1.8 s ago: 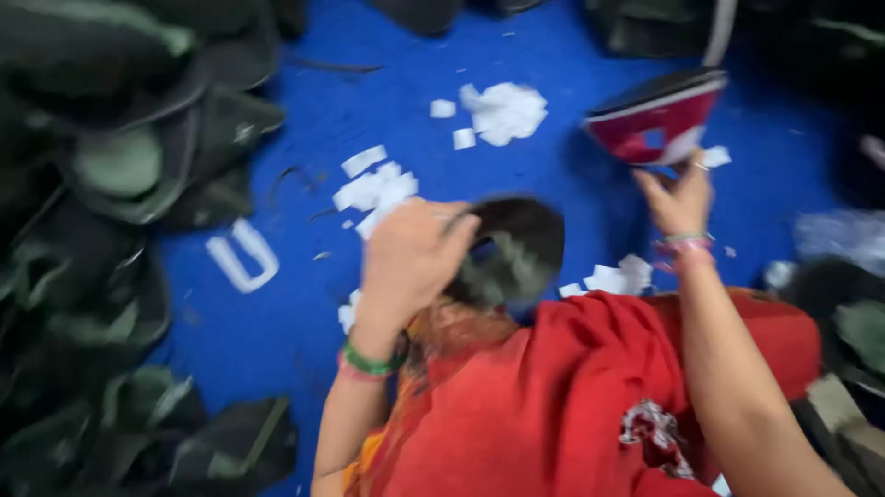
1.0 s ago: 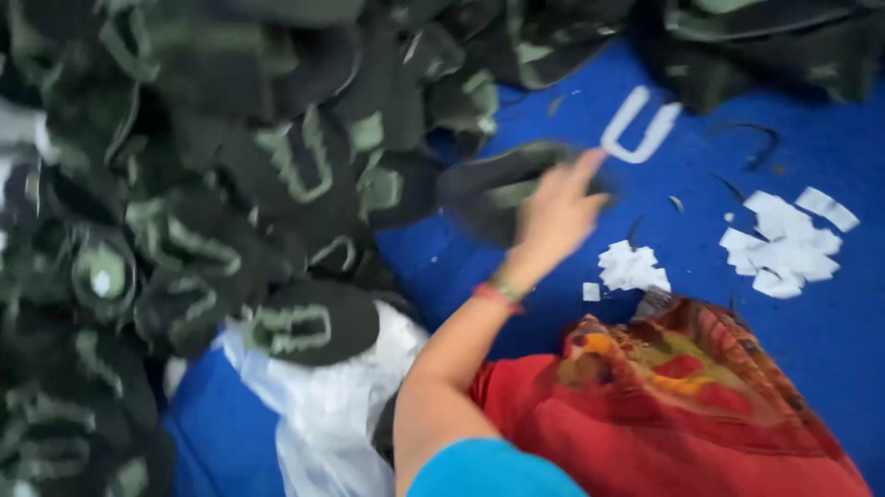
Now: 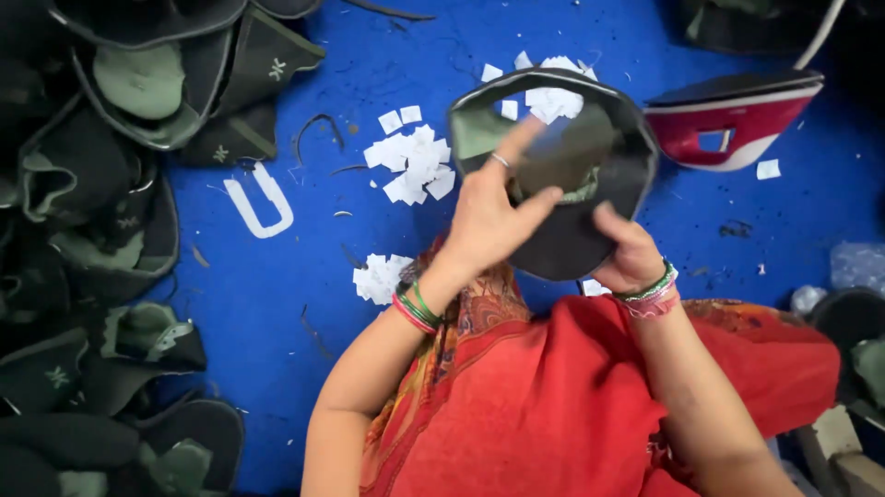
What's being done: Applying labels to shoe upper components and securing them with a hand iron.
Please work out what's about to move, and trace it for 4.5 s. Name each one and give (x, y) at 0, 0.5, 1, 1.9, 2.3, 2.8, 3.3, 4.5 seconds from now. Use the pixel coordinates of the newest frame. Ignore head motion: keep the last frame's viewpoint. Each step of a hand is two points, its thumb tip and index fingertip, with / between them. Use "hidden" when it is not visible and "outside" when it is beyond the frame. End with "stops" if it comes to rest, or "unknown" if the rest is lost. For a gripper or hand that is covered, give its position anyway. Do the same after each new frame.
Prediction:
black and green shoe upper: (556, 177) (581, 187) (611, 192) (575, 218) (602, 191) (578, 196) (589, 182) (575, 206)
left hand: (543, 194)/(526, 131) (560, 205)/(574, 191) (567, 236)/(590, 220) (561, 196)/(546, 190) (539, 205)/(562, 170) (527, 227)/(518, 146) (509, 175)/(510, 137) (512, 171)/(516, 126)
right hand: (601, 206)/(559, 198) (612, 233)/(583, 215) (626, 262)/(605, 231) (622, 232)/(600, 217) (616, 248)/(592, 216) (641, 209)/(608, 191) (634, 231)/(611, 203) (651, 206)/(594, 190)

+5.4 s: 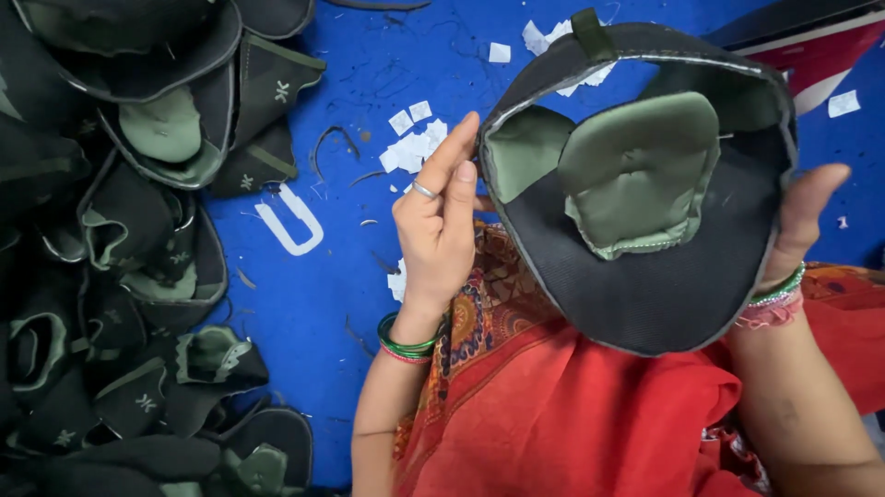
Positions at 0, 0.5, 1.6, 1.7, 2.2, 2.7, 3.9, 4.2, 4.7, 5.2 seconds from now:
red and white hand iron: (816, 58) (816, 58) (816, 58) (816, 58) (816, 58) (816, 58) (816, 58) (816, 58) (792, 55) (695, 112)
black and green shoe upper: (639, 193) (613, 192) (567, 167) (564, 167) (582, 204) (553, 196) (573, 219) (580, 221) (588, 221) (587, 226)
left hand: (466, 166)/(467, 121) (492, 185)/(461, 126) (520, 191)/(507, 151) (546, 199)/(520, 155) (589, 170)/(579, 164) (451, 145)/(460, 131) (600, 132)/(601, 129) (584, 156)/(597, 131) (562, 181)/(600, 138) (588, 188)/(599, 158)
right hand: (836, 170)/(710, 110) (819, 147)/(668, 111) (623, 174)/(603, 163) (625, 174)/(603, 164) (618, 228)/(603, 201) (546, 229)/(529, 195) (579, 212)/(610, 145) (579, 210)/(608, 144) (756, 101)/(832, 81) (619, 149)/(659, 117)

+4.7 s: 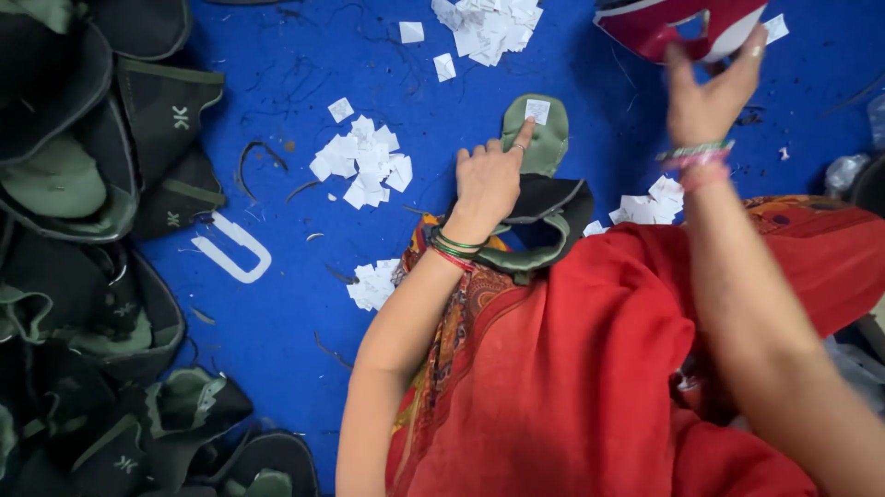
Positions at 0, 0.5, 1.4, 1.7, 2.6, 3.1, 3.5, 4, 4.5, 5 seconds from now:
red and white hand iron: (680, 22) (604, 94) (599, 114) (592, 122) (644, 23) hidden hidden hidden (683, 62) (683, 62)
black and green shoe upper: (536, 204) (535, 211) (523, 215) (520, 213) (455, 196) hidden hidden hidden hidden hidden
black and green shoe upper: hidden hidden hidden hidden hidden outside (313, 341) (174, 296) (468, 139) (532, 187)
left hand: (503, 168)/(531, 117) (529, 171)/(534, 139) (557, 256)/(557, 210) (556, 255)/(553, 207) (423, 167)/(409, 165) outside (345, 278)/(249, 283) (158, 354)/(91, 340) (354, 241)/(295, 190) (506, 238)/(507, 202)
right hand: (676, 52)/(747, 19) (550, 126)/(585, 85) (560, 150)/(585, 106) (548, 156)/(576, 111) (660, 41)/(709, 8) unknown

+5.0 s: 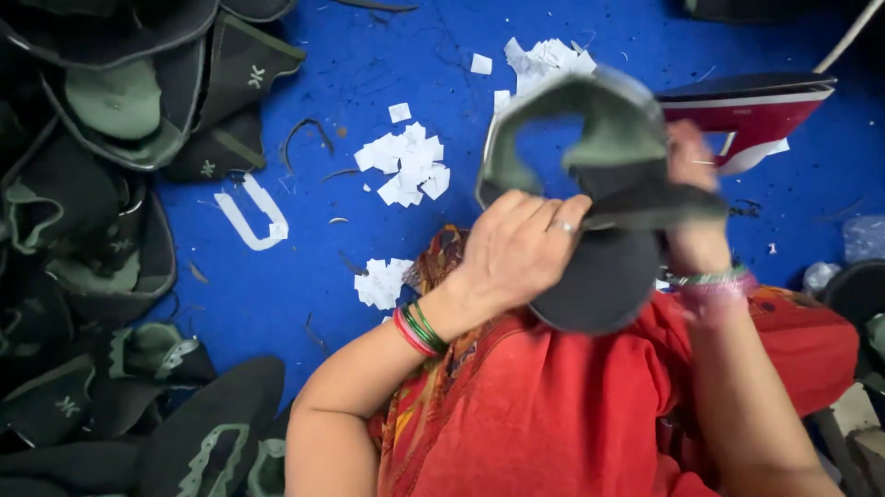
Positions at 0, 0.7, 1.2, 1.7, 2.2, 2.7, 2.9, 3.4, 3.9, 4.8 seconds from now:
red and white hand iron: (740, 121) (740, 121) (740, 121) (740, 121) (740, 121) (714, 123) (672, 159) (652, 161) (658, 150) hidden
black and green shoe upper: (588, 200) (559, 223) (541, 235) (548, 239) (552, 235) (550, 235) (549, 232) (536, 219) (531, 225) (543, 199)
small white square label: hidden hidden (562, 81) (606, 160) (602, 154) (595, 154) hidden hidden hidden hidden
left hand: (576, 225)/(583, 195) (533, 54)/(536, 35) (554, 74)/(566, 67) (603, 144)/(614, 137) (559, 193)/(594, 157) (552, 181)/(588, 155) (556, 180)/(587, 156) (592, 260)/(585, 210) (590, 257)/(583, 207) (518, 144)/(515, 117)
right hand: (689, 153)/(666, 142) (561, 240)/(540, 205) (572, 226)/(581, 199) (564, 225)/(607, 165) (578, 216)/(616, 164) (689, 131)/(730, 107) (616, 163)/(663, 142) (593, 170)/(635, 140) (598, 170)/(639, 151) unknown

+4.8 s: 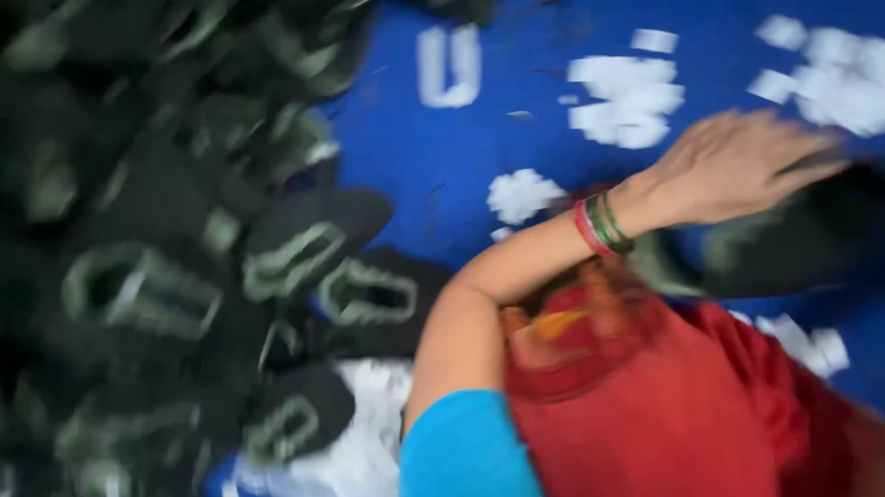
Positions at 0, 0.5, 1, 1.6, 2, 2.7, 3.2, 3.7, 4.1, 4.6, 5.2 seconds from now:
black and green shoe upper: (311, 242) (311, 242) (429, 131) outside (829, 264) (688, 278) (693, 280) (694, 286) (696, 289) (698, 292) (690, 289)
small white square label: hidden hidden hidden hidden hidden hidden (866, 401) (863, 365) (835, 289) (839, 281) (831, 258)
left hand: (814, 170)/(832, 141) (348, 113)/(346, 83) (455, 149)/(447, 132) outside (883, 302)/outside (782, 262)/(820, 249) (771, 297)/(797, 273) (769, 299)/(797, 276) (764, 299)/(792, 274) (766, 300)/(790, 275) (788, 299)/(828, 255)

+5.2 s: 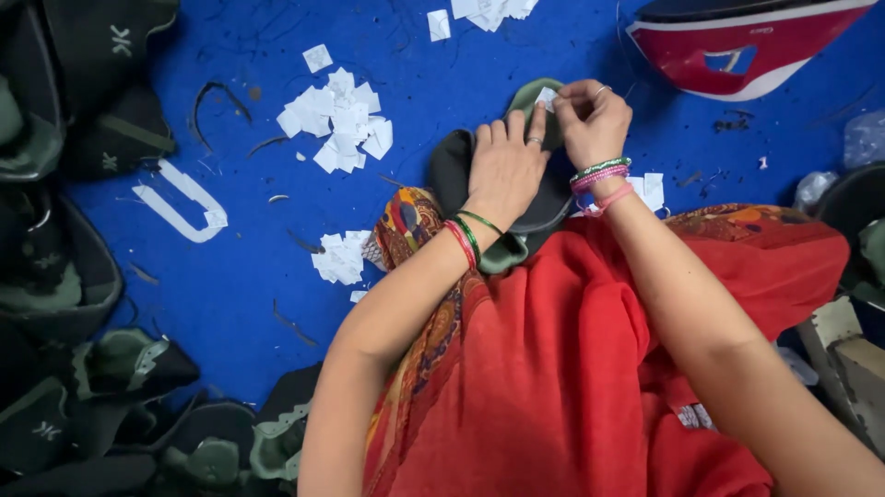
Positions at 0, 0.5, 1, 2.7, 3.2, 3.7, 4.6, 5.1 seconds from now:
red and white hand iron: (740, 48) (734, 29) (631, 83) hidden hidden outside stops
black and green shoe upper: (501, 182) (505, 177) (507, 177) (497, 152) hidden hidden hidden hidden
black and green shoe upper: (283, 435) (283, 435) (283, 435) (283, 435) (275, 434) (266, 433) (538, 61) (570, 85)
small white square label: (546, 98) (546, 90) hidden (524, 77) hidden hidden hidden hidden
left hand: (544, 155)/(538, 102) (532, 142)/(537, 89) (548, 156)/(534, 110) (541, 160)/(522, 155) outside (238, 397)/(197, 406) (357, 107)/(365, 77) (562, 188)/(576, 136)
right hand: (562, 97)/(564, 94) (720, 55)/(757, 25) (567, 98)/(618, 62) unknown

